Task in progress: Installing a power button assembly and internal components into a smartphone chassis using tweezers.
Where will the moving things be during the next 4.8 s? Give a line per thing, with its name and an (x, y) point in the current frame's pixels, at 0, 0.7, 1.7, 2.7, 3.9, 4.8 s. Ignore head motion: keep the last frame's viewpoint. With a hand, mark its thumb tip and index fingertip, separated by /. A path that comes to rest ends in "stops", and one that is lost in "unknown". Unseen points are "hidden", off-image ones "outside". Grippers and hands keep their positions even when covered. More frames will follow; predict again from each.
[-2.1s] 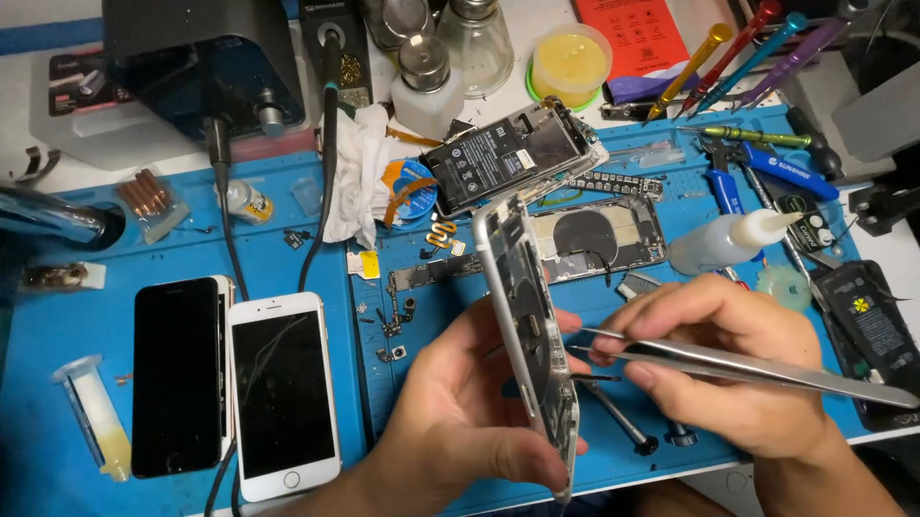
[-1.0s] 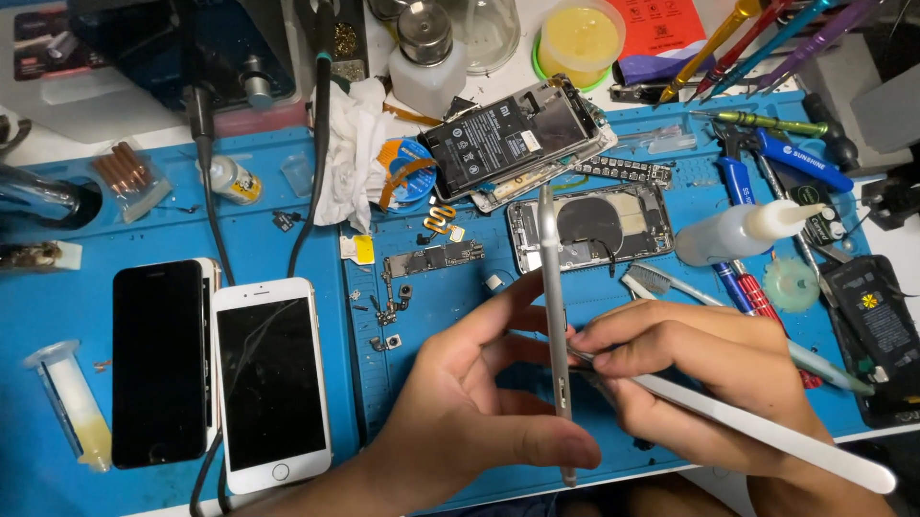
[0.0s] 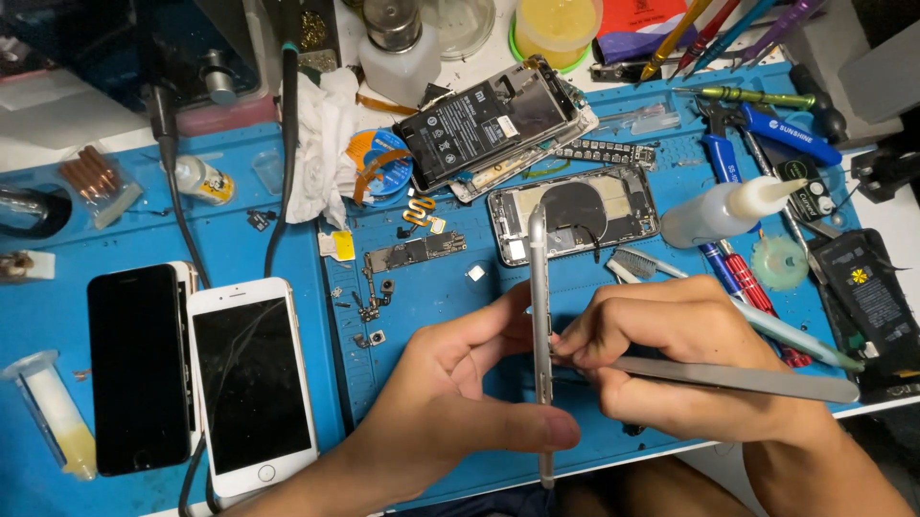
silver smartphone chassis: (542, 342) (549, 361) (546, 340) (545, 334) (547, 341) (536, 324)
long metal tweezers: (707, 375) (713, 373) (734, 408) (738, 399) (729, 332) (729, 392)
left hand: (575, 437)/(581, 289) (578, 463)/(592, 315) (573, 488)/(587, 333) (568, 496)/(588, 315) (548, 475)/(605, 340) (543, 465)/(584, 321)
right hand: (601, 373)/(619, 373) (616, 383)/(631, 382) (595, 374)/(616, 384) (609, 378)/(615, 377) (616, 371)/(640, 348) (601, 384)/(613, 376)

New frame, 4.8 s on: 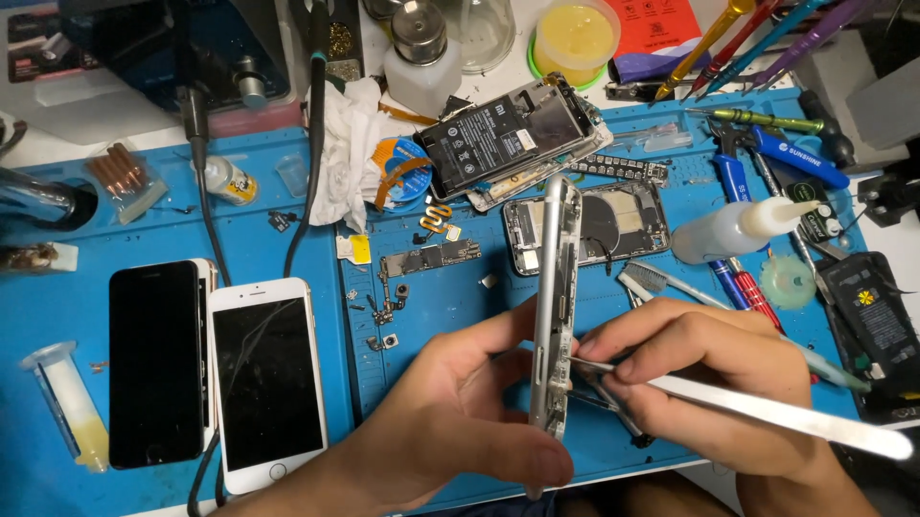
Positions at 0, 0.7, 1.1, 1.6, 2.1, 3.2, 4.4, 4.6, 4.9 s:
silver smartphone chassis: (555, 330) (532, 335) (543, 339) (545, 335) (556, 339) (537, 343) (526, 311) stops
long metal tweezers: (740, 402) (700, 358) (734, 430) (687, 432) (672, 444) (734, 396) (689, 436) (690, 440) (687, 450)
left hand: (565, 464)/(599, 329) (539, 507)/(574, 355) (560, 502)/(558, 272) (558, 495)/(557, 273) (565, 500)/(562, 280) (546, 506)/(579, 323) (529, 357)/(553, 409) (529, 360)/(554, 397) (527, 360)/(554, 374)
right hand: (614, 392)/(625, 384) (635, 382)/(657, 355) (612, 413)/(633, 398) (589, 395)/(613, 404) (581, 402)/(604, 407) (624, 390)/(648, 376) (575, 393)/(584, 383) (581, 397)/(584, 381) (570, 403)/(576, 388)

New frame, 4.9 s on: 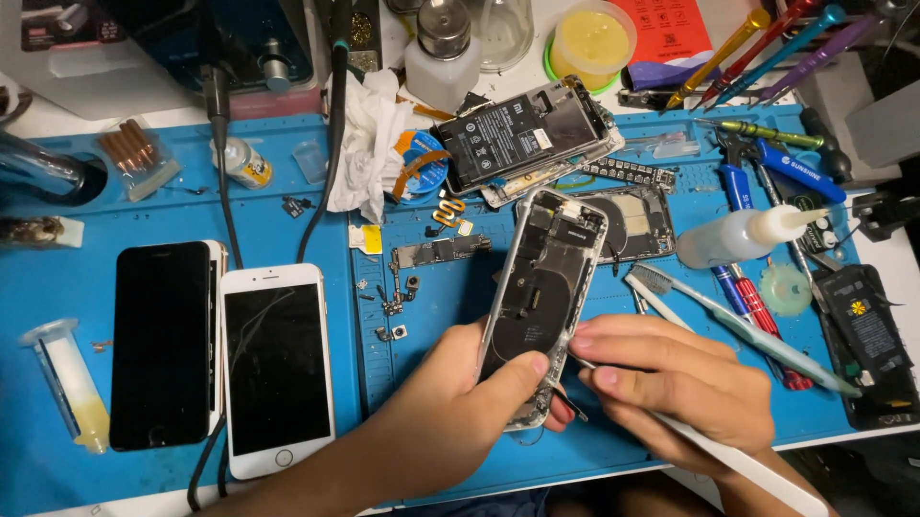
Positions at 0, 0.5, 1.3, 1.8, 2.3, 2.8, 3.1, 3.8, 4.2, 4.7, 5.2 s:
silver smartphone chassis: (542, 310) (541, 309) (545, 314) (551, 315) (549, 309) (525, 301) (533, 306) (535, 310) (557, 335) stops
long metal tweezers: (704, 444) (701, 428) (698, 421) (689, 424) (692, 429) (727, 406) (736, 403) (758, 404) (699, 375) (730, 359) (768, 385)
left hand: (545, 354)/(568, 369) (542, 349)/(574, 321) (548, 350)/(572, 324) (540, 344)/(569, 331) (537, 346)/(553, 352) (540, 336)/(568, 317) (549, 342)/(571, 313) (541, 354)/(562, 322) (544, 405)/(574, 302) (584, 416)/(593, 295) (568, 413)/(586, 300)
right hand: (589, 396)/(595, 382) (599, 402)/(599, 387) (582, 387)/(604, 388) (581, 385)/(598, 386) (578, 390)/(598, 395) (629, 367)/(646, 360) (644, 368)/(662, 357) (685, 361)/(671, 349) (597, 359)/(597, 346) (620, 336)/(606, 332) (692, 381)/(680, 361)

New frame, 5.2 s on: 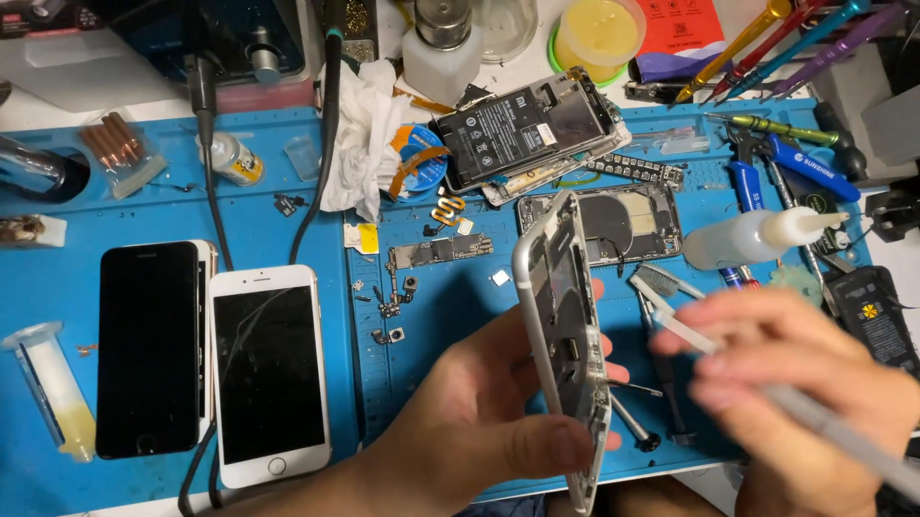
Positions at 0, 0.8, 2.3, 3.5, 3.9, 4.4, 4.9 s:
silver smartphone chassis: (566, 349) (567, 348) (557, 343) (552, 345) (547, 344) (503, 348) (496, 343)
long metal tweezers: (788, 399) (705, 454) (707, 446) (745, 366) (750, 398) (727, 438) (710, 448)
left hand: (579, 438)/(594, 305) (588, 449)/(591, 282) (581, 434)/(580, 299) (585, 433)/(584, 372) (572, 418)/(593, 297) (543, 395)/(567, 318) (532, 398)/(564, 327)
right hand: (706, 392)/(694, 371) (618, 431)/(655, 420) (616, 426)/(651, 403) (666, 386)/(699, 366) (661, 404)/(693, 399) (641, 436)/(655, 439) (641, 437)/(643, 439)

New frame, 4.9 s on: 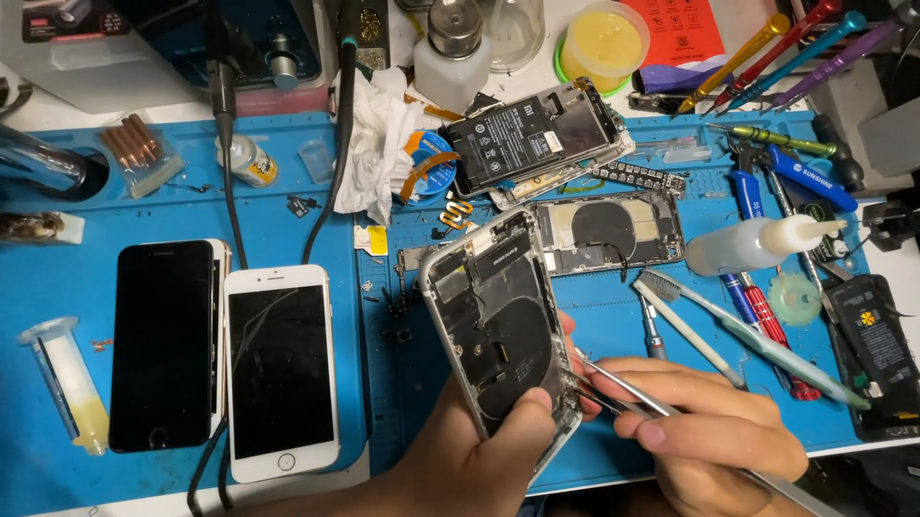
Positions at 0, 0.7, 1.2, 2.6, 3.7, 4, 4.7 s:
silver smartphone chassis: (503, 342) (505, 340) (508, 338) (526, 341) (510, 307) stops
long metal tweezers: (712, 445) (707, 448) (702, 448) (743, 429) (704, 358) (705, 374) (782, 371)
left hand: (539, 395)/(569, 327) (541, 388)/(566, 324) (539, 383)/(568, 325) (549, 394)/(584, 348) (542, 331)/(570, 308) (540, 336)/(572, 334) (550, 339)/(566, 284)
right hand: (644, 434)/(646, 436) (624, 422)/(636, 432) (630, 430)/(629, 429) (645, 421)/(642, 406) (617, 355)/(633, 359) (618, 364)/(635, 372) (677, 356)/(675, 339)

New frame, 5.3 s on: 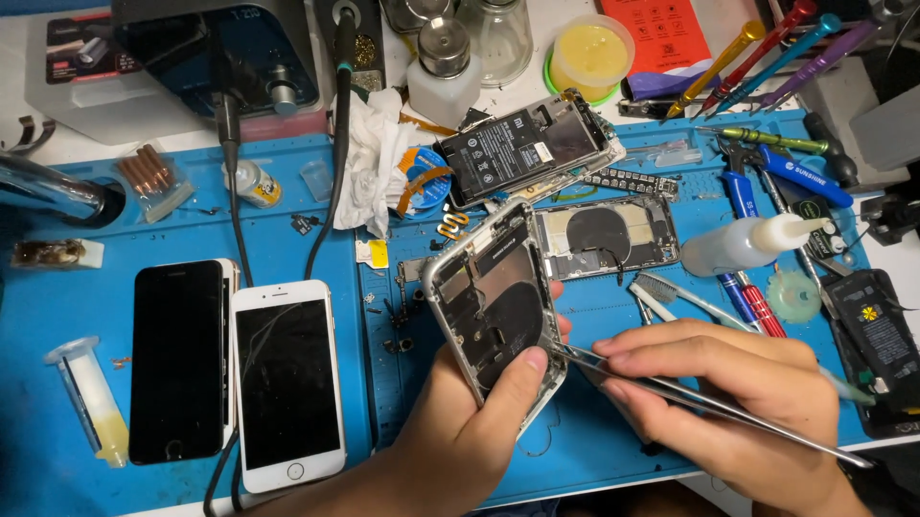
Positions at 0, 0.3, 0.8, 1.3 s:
silver smartphone chassis: (496, 316) (495, 315) (477, 314) (513, 330)
long metal tweezers: (712, 404) (705, 392) (741, 360) (716, 410)
left hand: (537, 352)/(551, 293) (534, 351)/(552, 295) (507, 331)/(527, 278) (480, 351)/(553, 297)
right hand: (606, 398)/(608, 371) (609, 386)/(612, 370) (649, 362)/(646, 342) (624, 414)/(631, 386)

